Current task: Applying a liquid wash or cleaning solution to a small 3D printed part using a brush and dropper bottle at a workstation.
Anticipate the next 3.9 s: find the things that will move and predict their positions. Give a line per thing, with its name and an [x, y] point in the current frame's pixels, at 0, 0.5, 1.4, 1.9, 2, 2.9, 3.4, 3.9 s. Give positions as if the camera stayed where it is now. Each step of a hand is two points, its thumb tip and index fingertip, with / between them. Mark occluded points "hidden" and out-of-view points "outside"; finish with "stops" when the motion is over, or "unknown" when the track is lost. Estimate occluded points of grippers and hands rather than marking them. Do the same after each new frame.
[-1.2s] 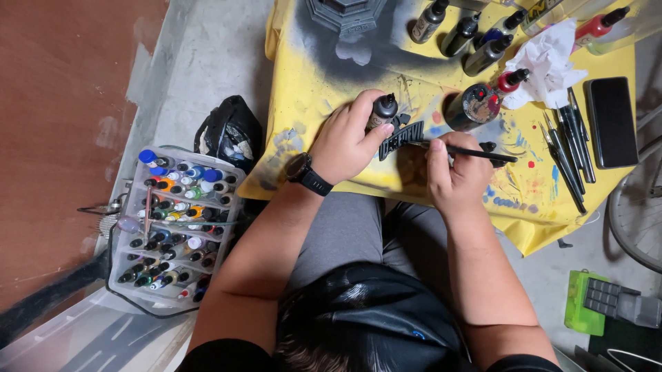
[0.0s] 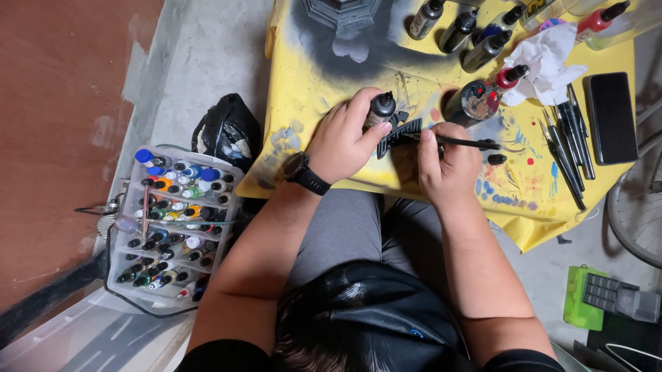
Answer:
thin black paintbrush: [455, 141] [456, 138] [455, 145] [478, 140] [479, 138] [466, 158] [468, 160] [458, 154]
right hand: [433, 134]/[433, 134] [433, 130]/[433, 132] [432, 137]/[432, 140] [455, 127]/[445, 134] [457, 127]/[448, 134] [438, 144]/[437, 151] [443, 143]/[440, 151] [431, 141]/[428, 147]

